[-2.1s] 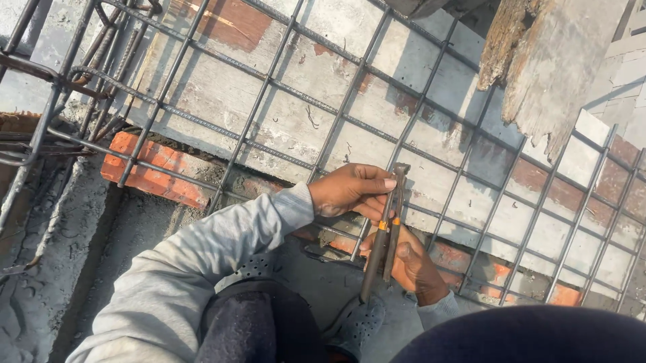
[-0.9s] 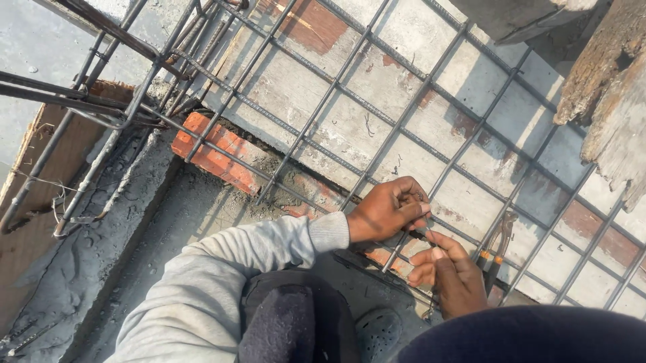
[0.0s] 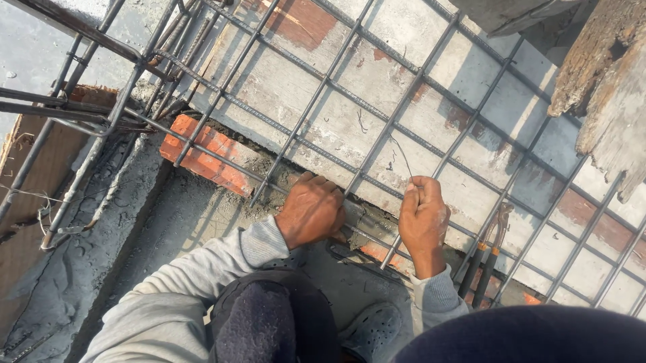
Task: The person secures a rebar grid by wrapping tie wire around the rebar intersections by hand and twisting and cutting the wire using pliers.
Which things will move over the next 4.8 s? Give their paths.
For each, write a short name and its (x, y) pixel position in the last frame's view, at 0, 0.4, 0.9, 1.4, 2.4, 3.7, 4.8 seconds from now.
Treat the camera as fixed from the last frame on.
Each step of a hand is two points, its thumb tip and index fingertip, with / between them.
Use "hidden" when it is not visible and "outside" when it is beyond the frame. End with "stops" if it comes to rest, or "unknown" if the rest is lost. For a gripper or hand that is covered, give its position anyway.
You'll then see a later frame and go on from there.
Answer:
pliers with black and orange handles: (489, 250) (489, 250) (489, 250) (489, 250) hidden (483, 257) (441, 147)
thin tie wire: (409, 171) (403, 155) (397, 148) (396, 145) (400, 116) (411, 172) (410, 167)
left hand: (343, 215)/(330, 204) (344, 210)/(331, 211) (349, 205)/(330, 197) (382, 97)/(379, 98) (396, 134)/(398, 99) (386, 135)/(388, 115) (388, 142)/(383, 117)
right hand: (411, 187)/(411, 183) (403, 167)/(407, 161) (400, 156)/(399, 152) (400, 154)/(399, 152) (403, 108)/(407, 104) (474, 274)/(491, 276) (469, 168)/(471, 138)

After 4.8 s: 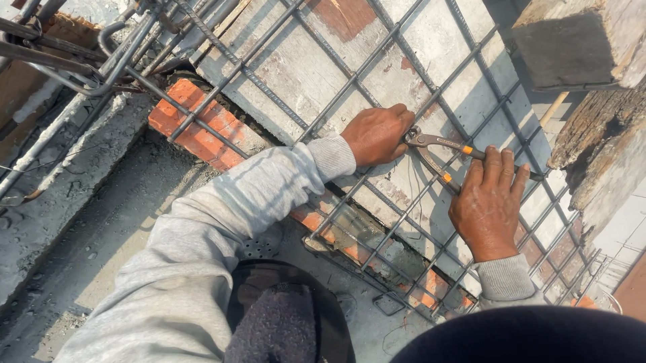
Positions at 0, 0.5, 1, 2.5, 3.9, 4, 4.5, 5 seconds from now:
pliers with black and orange handles: (459, 166) (439, 169) (448, 176) (445, 195) (466, 175) (463, 181) (462, 183) (448, 193)
left hand: (399, 148)/(400, 122) (440, 182)/(459, 157) (436, 177)/(458, 160) (465, 208)/(467, 194) (478, 184)/(489, 170) (477, 197)/(486, 179) (459, 192)/(480, 181) (448, 213)/(473, 206)
right hand: (470, 189)/(478, 161) (447, 192)/(465, 179) (455, 222)/(495, 181) (446, 228)/(453, 246) (503, 198)/(516, 204) (473, 217)/(500, 214) (502, 196)/(517, 201) (457, 233)/(497, 200)

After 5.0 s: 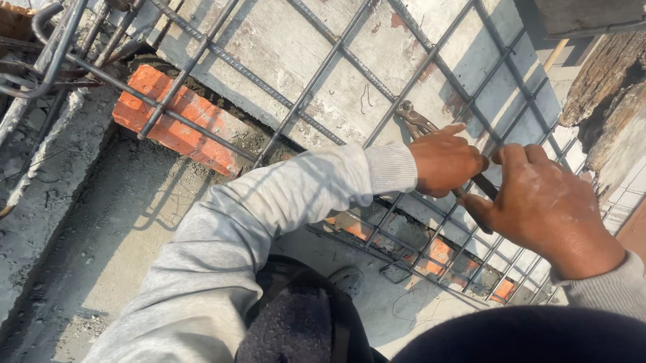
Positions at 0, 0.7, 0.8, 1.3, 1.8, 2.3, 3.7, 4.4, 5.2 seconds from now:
pliers with black and orange handles: (451, 161) (436, 175) (436, 180) (430, 213) (499, 233) (518, 260) (514, 263) stops
thin tie wire: hidden hidden hidden (425, 178) (405, 199) (467, 244) (471, 256) (490, 271) (488, 266)
left hand: (451, 181)/(479, 170) (434, 160)/(424, 137) (431, 150)/(419, 129) (427, 176)/(415, 173) (403, 213)/(402, 186) (468, 254)/(463, 241) (504, 273)/(486, 262) (515, 273)/(516, 268) (522, 264)/(505, 255)
right hand: (462, 203)/(506, 164) (450, 198)/(434, 202) (446, 199)/(434, 204) (438, 242)/(423, 232) (488, 254)/(490, 254) (491, 267)/(496, 258) (460, 251)/(447, 236) (472, 273)/(453, 271) (475, 273)/(457, 272)

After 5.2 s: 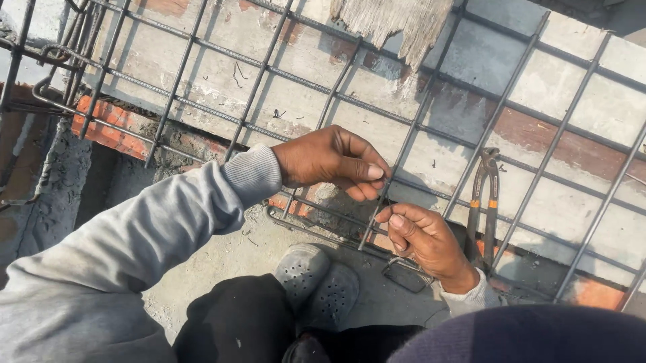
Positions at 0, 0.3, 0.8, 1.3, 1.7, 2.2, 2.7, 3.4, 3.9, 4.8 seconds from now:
pliers with black and orange handles: (483, 207) (483, 207) (483, 207) (483, 207) (483, 207) (485, 221) (477, 330) outside outside outside
thin tie wire: (385, 198) (415, 205) (448, 207) (401, 212) (481, 210) (445, 187) (548, 213) outside outside (513, 249)
left hand: (376, 172)/(386, 175) (426, 179)/(433, 180) (417, 166)/(427, 155) (356, 164)/(359, 156) (343, 225)/(332, 219) (378, 281)/(370, 256) (412, 211)/(399, 203) (468, 276)/(459, 246) (443, 263)/(453, 245) (435, 260)/(420, 254)
right hand: (397, 218)/(379, 222) (420, 225)/(400, 228) (463, 216)/(449, 223) (414, 231)/(398, 237) (482, 228)/(498, 206) (453, 212)/(474, 172) (464, 341)/(453, 294) outside outside (536, 267)/(537, 264)

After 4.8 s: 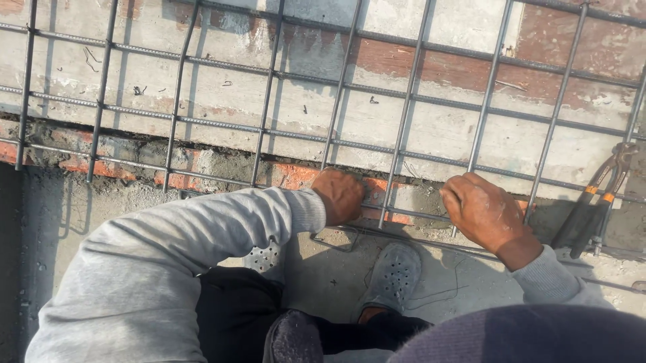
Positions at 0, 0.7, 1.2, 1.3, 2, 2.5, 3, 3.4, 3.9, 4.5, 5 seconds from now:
pliers with black and orange handles: (598, 197) (598, 197) (598, 197) (598, 197) (598, 197) (598, 197) (598, 197) (598, 197) outside (461, 153) (436, 123)
thin tie wire: (422, 179) (400, 158) (398, 160) (399, 160) (414, 157) (410, 151) (466, 169) (456, 159) (434, 154) (424, 142) hidden
left hand: (355, 207)/(341, 204) (357, 206)/(340, 205) (374, 139)/(377, 133) (375, 138)/(378, 131) (396, 164)/(401, 146) (396, 155)/(399, 131) (418, 165)/(418, 152) (418, 160)/(411, 157) (399, 148)/(392, 148) (410, 133)/(415, 118) (506, 139)/(493, 109)
right hand: (444, 193)/(447, 191) (413, 169)/(418, 170) (414, 172)/(418, 174) (414, 172)/(418, 175) (427, 165)/(427, 168) (419, 148)/(426, 149) (531, 154)/(532, 152) (599, 215)/(642, 235) (625, 203)/(645, 203) (516, 160)/(533, 154) (541, 134)/(542, 113)

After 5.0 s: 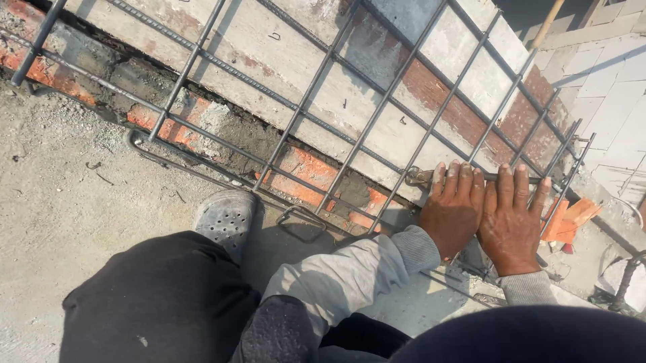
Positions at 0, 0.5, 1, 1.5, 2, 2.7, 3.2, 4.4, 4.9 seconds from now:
pliers with black and orange handles: (472, 179) (470, 177) (466, 201) (464, 196) (464, 161) (445, 212) (449, 218) (463, 206) (461, 211)
left hand: (477, 198)/(476, 170) (474, 201)/(477, 167) (477, 209)/(484, 192) (484, 201)/(483, 179) (488, 188)/(473, 158) (469, 234)/(475, 221) (467, 230)/(478, 221) (477, 209)/(473, 205) (476, 216)/(479, 212)
right hand: (488, 199)/(494, 182) (490, 196)/(496, 182) (480, 223)/(496, 210) (485, 233)/(508, 231) (511, 157)/(502, 130) (460, 261)/(488, 242) (469, 260)/(499, 243) (504, 231)/(513, 212) (476, 255)/(508, 235)

